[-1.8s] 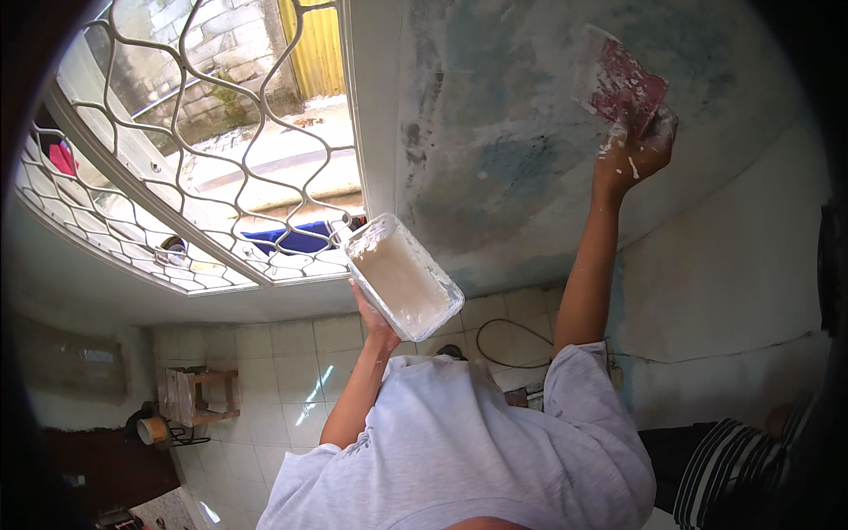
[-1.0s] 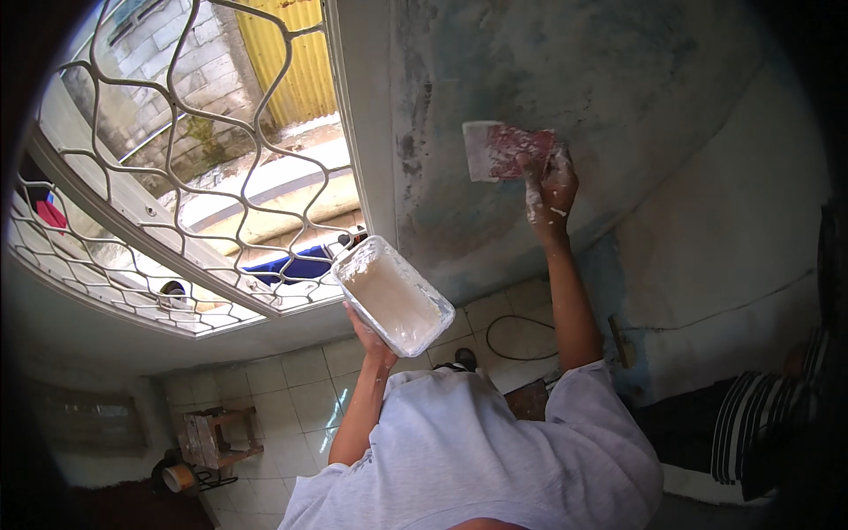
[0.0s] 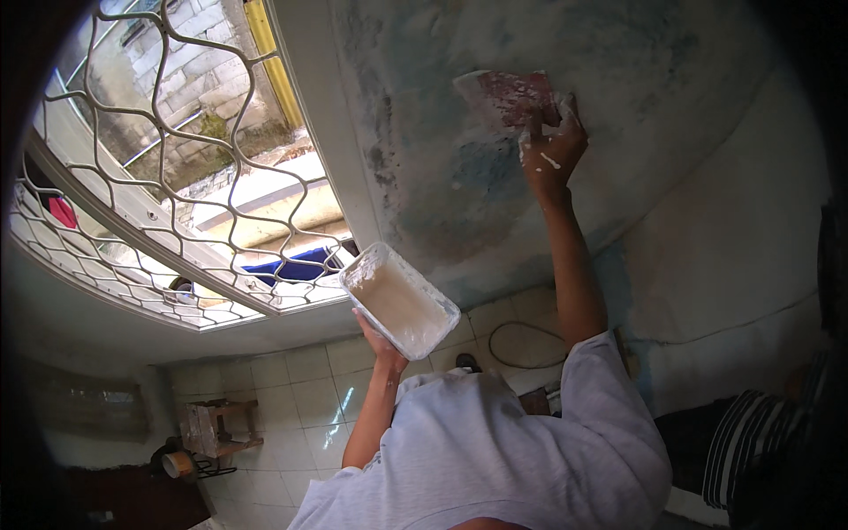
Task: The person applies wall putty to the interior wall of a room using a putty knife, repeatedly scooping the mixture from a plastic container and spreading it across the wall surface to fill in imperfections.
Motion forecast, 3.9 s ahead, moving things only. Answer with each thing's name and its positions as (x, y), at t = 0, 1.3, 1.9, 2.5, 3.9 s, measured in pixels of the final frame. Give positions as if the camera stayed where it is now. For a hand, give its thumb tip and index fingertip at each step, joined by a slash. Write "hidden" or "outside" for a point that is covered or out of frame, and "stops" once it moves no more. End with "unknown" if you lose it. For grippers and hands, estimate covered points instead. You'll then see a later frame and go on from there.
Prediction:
red putty knife: (510, 99) (559, 83) (458, 97) (430, 76) (525, 87)
right hand: (532, 109)/(542, 108) (574, 94)/(587, 98) (494, 107)/(503, 87) (463, 72)/(476, 58) (551, 96)/(562, 87)

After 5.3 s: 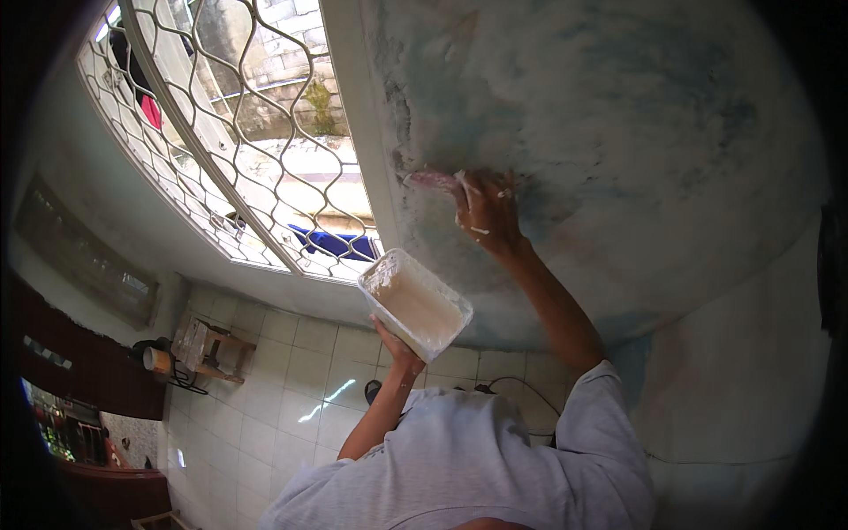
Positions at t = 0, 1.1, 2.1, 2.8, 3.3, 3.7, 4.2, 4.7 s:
white plastic putty container: (415, 303) (423, 325) (434, 350) (392, 349) (382, 350) (395, 331) (439, 285) (438, 288)
red putty knife: (436, 183) (647, 108) (451, 352) (384, 358) (404, 352) (423, 327) (458, 194) (513, 42)
left hand: (375, 316)/(402, 293) (380, 339)/(405, 315) (387, 334)/(423, 324) (365, 331)/(389, 327) (349, 321)/(386, 322) (358, 305)/(392, 304) (382, 271)/(420, 267) (376, 271)/(417, 267)
right hand: (459, 185)/(463, 177) (646, 134)/(660, 142) (459, 366)/(466, 339) (396, 369)/(405, 353) (423, 356)/(437, 345) (439, 349)/(446, 333) (501, 201)/(481, 198) (549, 29)/(525, 35)

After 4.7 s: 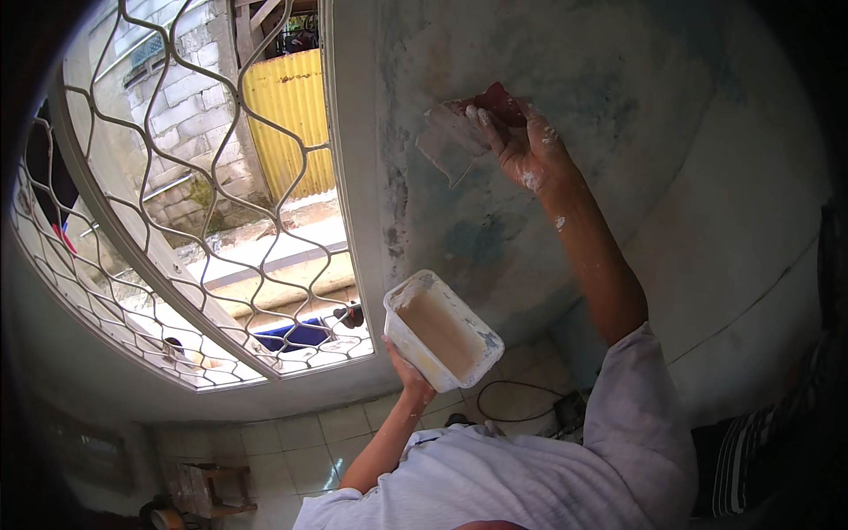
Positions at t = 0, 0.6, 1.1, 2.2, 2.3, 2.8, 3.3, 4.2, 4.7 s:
white plastic putty container: (441, 330) (426, 349) (420, 374) (402, 392) (402, 390) (405, 390) (402, 382) (431, 375) (414, 391)
red putty knife: (480, 113) (481, 172) (461, 54) (535, 16) (539, 16) (433, 257) (580, 109) (568, 177) (427, 242)
left hand: (383, 340)/(411, 322) (374, 355)/(403, 336) (370, 380)/(396, 361) (357, 405)/(382, 381) (357, 403)/(382, 379) (360, 402)/(385, 380) (366, 403)/(384, 376) (404, 403)/(410, 377) (401, 421)/(400, 392)
right hand: (507, 99)/(489, 106) (530, 164)/(503, 171) (495, 33)/(469, 42) outside outside (464, 241)/(449, 246) (604, 119)/(596, 109) (585, 195)/(585, 189) (457, 241)/(448, 236)

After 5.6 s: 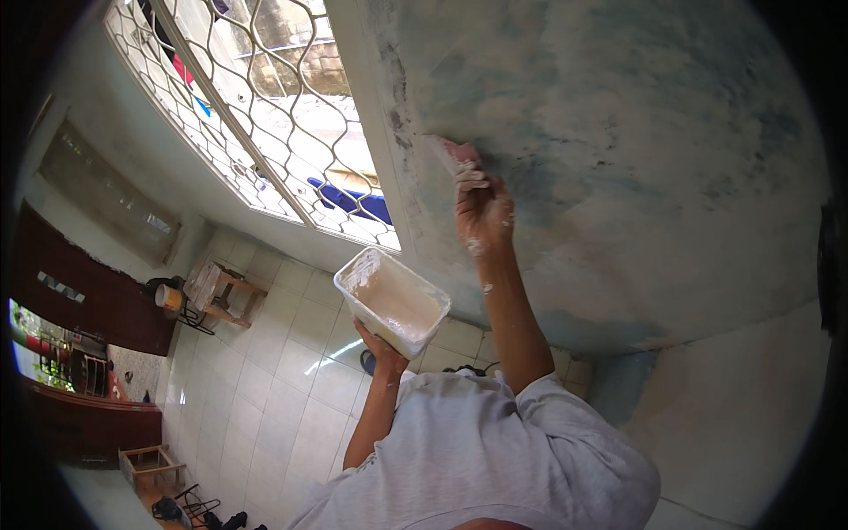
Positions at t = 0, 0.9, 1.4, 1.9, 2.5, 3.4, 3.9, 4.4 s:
white plastic putty container: (392, 301) (395, 296) (431, 289) (385, 302) (418, 296) (416, 283) (378, 300) (415, 288)
red putty knife: (453, 156) (433, 174) (704, 203) (426, 195) (636, 209) (683, 220) (461, 188) (594, 229)
left hand: (356, 316)/(381, 293) (358, 312)/(383, 290) (385, 296)/(414, 281) (347, 316)/(373, 294) (372, 305)/(401, 290) (372, 293)/(401, 276) (344, 315)/(370, 294) (370, 297)/(397, 282)
right hand: (488, 172)/(477, 163) (460, 184)/(444, 176) (704, 236)/(706, 229) (452, 202)/(435, 193) (640, 242)/(636, 232) (684, 251)/(681, 236) (495, 201)/(482, 194) (609, 253)/(601, 240)

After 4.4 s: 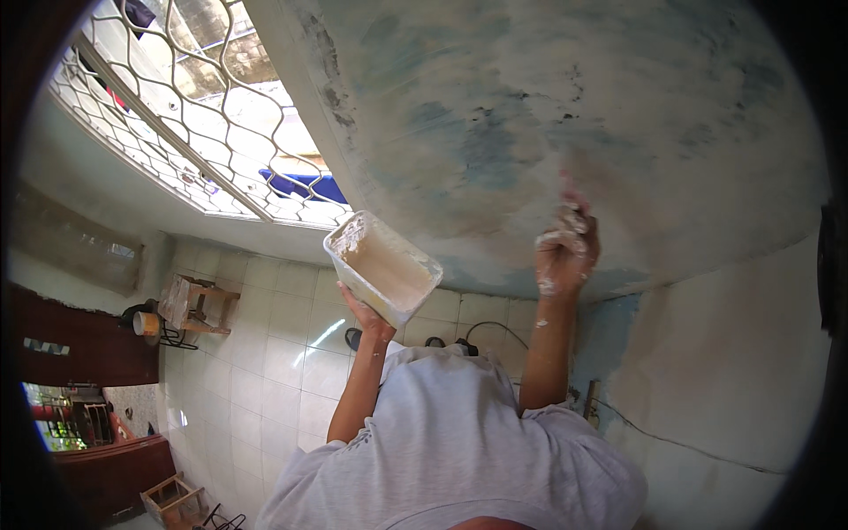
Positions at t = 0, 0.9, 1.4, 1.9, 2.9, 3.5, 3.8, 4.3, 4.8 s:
white plastic putty container: (383, 268) (388, 263) (347, 281) (391, 269) hidden (364, 279) (395, 269) (352, 284) (391, 270)
red putty knife: (567, 188) (645, 183) (408, 156) (607, 206) (581, 215) (533, 152) (640, 205) (392, 178) (607, 226)
left hand: (339, 285)/(364, 263) (340, 280)/(367, 259) (313, 303)/(336, 276) (343, 283)/(371, 264) unknown
right hand: (586, 212)/(575, 200) (653, 217)/(651, 211) (442, 171)/(429, 165) (615, 232)/(614, 234) (591, 233)/(588, 241) (559, 174)/(562, 180) (643, 230)/(642, 237) (423, 187)/(414, 190) (610, 240)/(610, 251)

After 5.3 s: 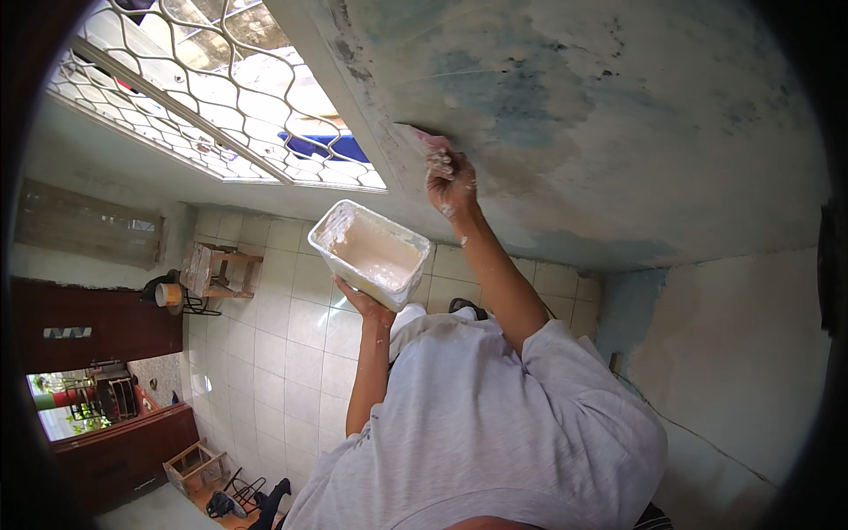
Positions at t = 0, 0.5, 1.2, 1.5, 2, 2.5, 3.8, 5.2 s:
white plastic putty container: (370, 253) (409, 241) (391, 248) hidden hidden hidden (396, 255) (376, 262)
red putty knife: (424, 140) (621, 202) (538, 151) (629, 204) (430, 137) (621, 194) (442, 188) (439, 166)
left hand: (335, 275)/(360, 249) (362, 253)/(391, 234) (347, 266)/(374, 243) unknown
right hand: (456, 150)/(451, 154) (629, 223)/(626, 226) (564, 168)/(563, 173) (636, 222)/(633, 228) (464, 153)/(460, 158) (628, 212)/(626, 219) (459, 185)/(451, 191) (465, 170)/(459, 174)

